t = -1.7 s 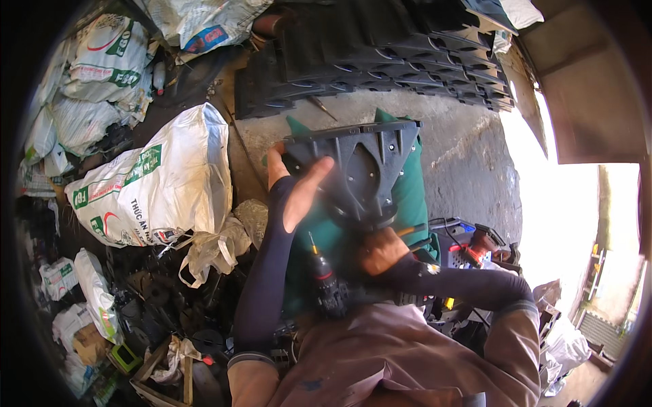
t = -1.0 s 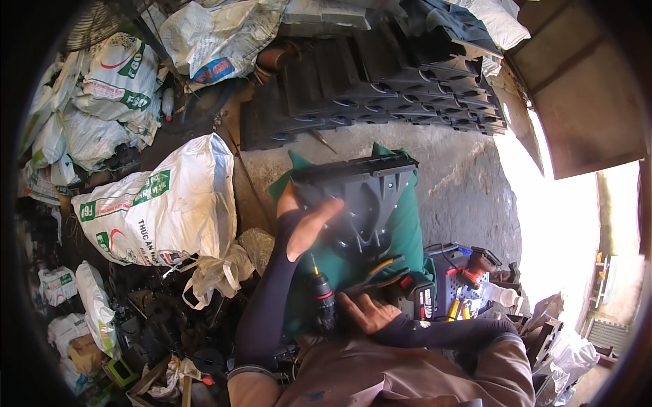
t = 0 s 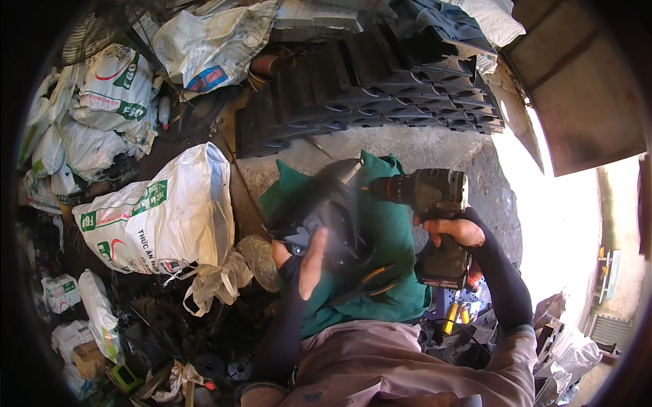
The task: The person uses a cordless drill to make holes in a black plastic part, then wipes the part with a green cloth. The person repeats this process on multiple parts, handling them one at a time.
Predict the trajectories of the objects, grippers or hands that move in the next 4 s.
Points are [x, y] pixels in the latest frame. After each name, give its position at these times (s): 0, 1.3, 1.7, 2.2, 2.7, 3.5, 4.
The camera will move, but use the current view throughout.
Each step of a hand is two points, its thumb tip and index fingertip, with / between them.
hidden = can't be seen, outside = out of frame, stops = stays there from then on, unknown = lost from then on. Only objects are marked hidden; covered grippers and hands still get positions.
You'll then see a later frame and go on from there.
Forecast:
black plastic housing part: [321, 216] [317, 216] [319, 215] [323, 215] [323, 216] [334, 207] [334, 207]
cordless drill: [432, 195] [428, 230] [428, 228] [433, 230] [432, 223] [463, 233] [479, 237]
left hand: [322, 233]/[303, 217] [326, 235]/[307, 230] [327, 236]/[307, 224] [330, 241]/[309, 229] [334, 239]/[315, 226] [276, 273]/[275, 276] [274, 269]/[276, 270]
right hand: [428, 227]/[421, 216] [425, 265]/[408, 247] [426, 267]/[408, 255] [433, 268]/[426, 262] [429, 261]/[417, 249] [454, 265]/[453, 238] [474, 260]/[476, 234]

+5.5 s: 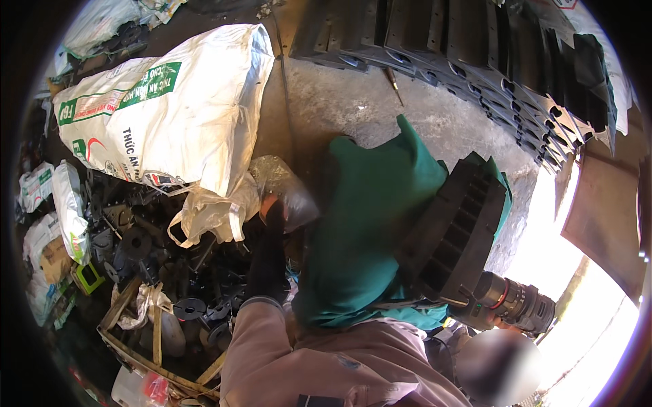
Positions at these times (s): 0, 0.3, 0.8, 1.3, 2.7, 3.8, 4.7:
black plastic housing part: [454, 230] [454, 230] [454, 230] [454, 230] [460, 235] [467, 232] [476, 240]
cordless drill: [520, 305] [520, 305] [517, 299] [514, 294] [514, 266] [508, 252] [509, 251]
left hand: [280, 200]/[276, 197] [291, 197]/[281, 184] [275, 192]/[276, 189] [272, 190]/[275, 187] [427, 217]/[438, 201] [424, 231]/[429, 217] [445, 252]/[449, 241]
right hand: [509, 306]/[522, 285] [510, 304]/[524, 284] [510, 304]/[524, 283] [506, 300]/[520, 278] [496, 294]/[491, 264] [501, 280]/[486, 252] [500, 278]/[485, 250]

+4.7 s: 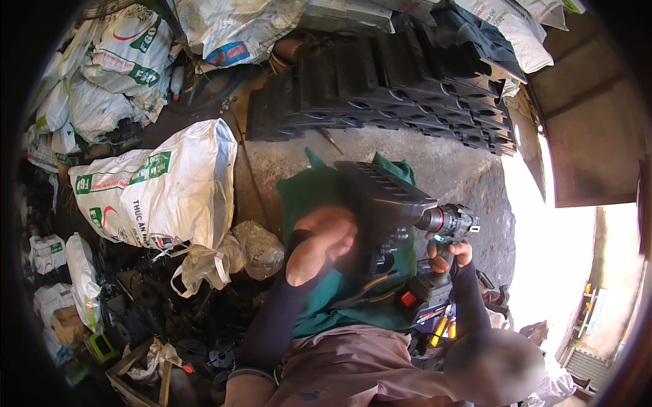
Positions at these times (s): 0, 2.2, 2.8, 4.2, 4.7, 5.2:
black plastic housing part: [379, 212] [388, 214] [332, 212] [325, 223] [324, 222] [331, 222]
cordless drill: [451, 223] [456, 221] [453, 236] [446, 207] [445, 201] [439, 199]
left hand: [344, 224]/[347, 216] [350, 202]/[351, 173] [362, 250]/[350, 226] [258, 242]/[260, 235] [308, 220]/[309, 205] [326, 208]/[325, 190]
right hand: [455, 251]/[428, 233] [461, 251]/[431, 236] [438, 272]/[429, 260] [441, 236]/[432, 222] [439, 230]/[428, 214] [434, 229]/[423, 218]

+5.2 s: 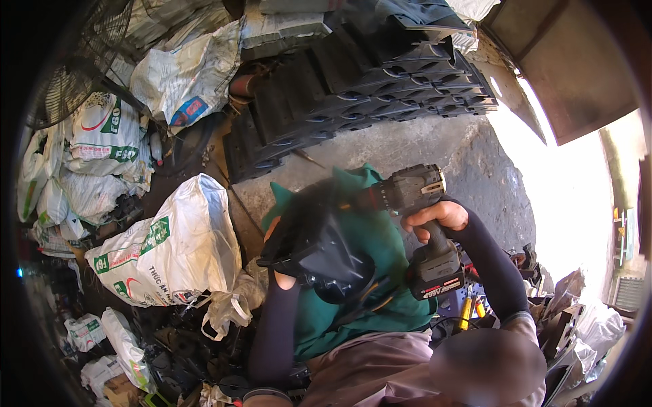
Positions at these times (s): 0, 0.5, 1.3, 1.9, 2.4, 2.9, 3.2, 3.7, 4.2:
black plastic housing part: [318, 242] [330, 238] [364, 259] [371, 250] [369, 248] [364, 252] [364, 250] [296, 270] [227, 268]
cordless drill: [411, 191] [413, 193] [431, 216] [431, 212] [429, 210] [420, 227] [420, 227] [394, 261] [350, 248]
left hand: [299, 235]/[296, 218] [297, 222]/[305, 218] [307, 239]/[313, 234] [335, 275]/[343, 260] [354, 255]/[349, 250] [339, 249]/[336, 236] [357, 266]/[333, 239] [282, 271]/[266, 263] [201, 258]/[206, 236]
right hand: [413, 223]/[400, 214] [418, 221]/[396, 216] [442, 240]/[411, 236] [437, 234]/[416, 243] [431, 232]/[410, 235] [413, 248]/[400, 255] [411, 250]/[399, 256] [369, 296]/[352, 286] [345, 286]/[329, 275]

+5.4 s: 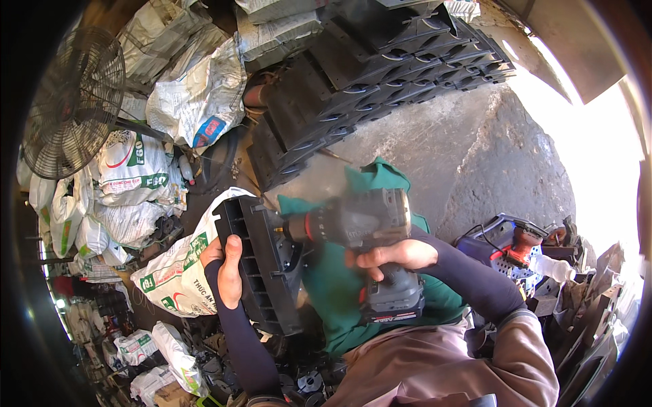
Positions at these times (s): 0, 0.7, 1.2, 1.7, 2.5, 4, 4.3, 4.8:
black plastic housing part: [261, 263] [263, 264] [260, 264] [256, 267] [313, 289] [338, 237] stops
cordless drill: [365, 221] [368, 215] [366, 212] [361, 219] [383, 293] [471, 227] [473, 240] [457, 235]
left hand: [233, 240]/[242, 237] [234, 234]/[244, 227] [234, 234]/[244, 227] [219, 228]/[243, 226] [273, 236]/[302, 248] [301, 192]/[315, 197] [288, 238]/[298, 234] [301, 287]/[301, 275]
right hand: [367, 262]/[351, 255] [364, 256]/[357, 252] [362, 252]/[358, 250] [356, 263]/[344, 257] [391, 316]/[378, 281] [465, 259]/[452, 241] [467, 264]/[450, 247] [462, 271]/[441, 252]

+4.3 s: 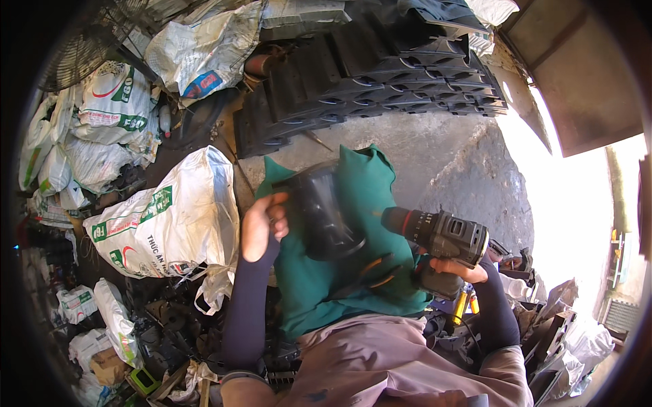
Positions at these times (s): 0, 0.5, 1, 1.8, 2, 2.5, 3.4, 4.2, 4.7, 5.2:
cordless drill: [448, 236] [436, 228] [433, 231] [433, 232] [433, 227] [428, 228] [429, 231] stops
handful of small screws: hidden [274, 264] [294, 270] hidden hidden hidden hidden hidden hidden hidden
left hand: [269, 200]/[279, 199] [272, 254]/[275, 240] [292, 253]/[300, 245] [297, 258]/[305, 249] [307, 251]/[312, 249] [320, 250]/[319, 252] [323, 252]/[322, 255] [325, 252]/[325, 252] [327, 252]/[326, 253] [310, 231]/[312, 237]
right hand: [441, 256]/[426, 239] [436, 262]/[418, 242] [435, 261]/[417, 246] [435, 260]/[416, 246] [434, 256]/[416, 242] [429, 258]/[413, 243] [428, 263]/[411, 244] stops

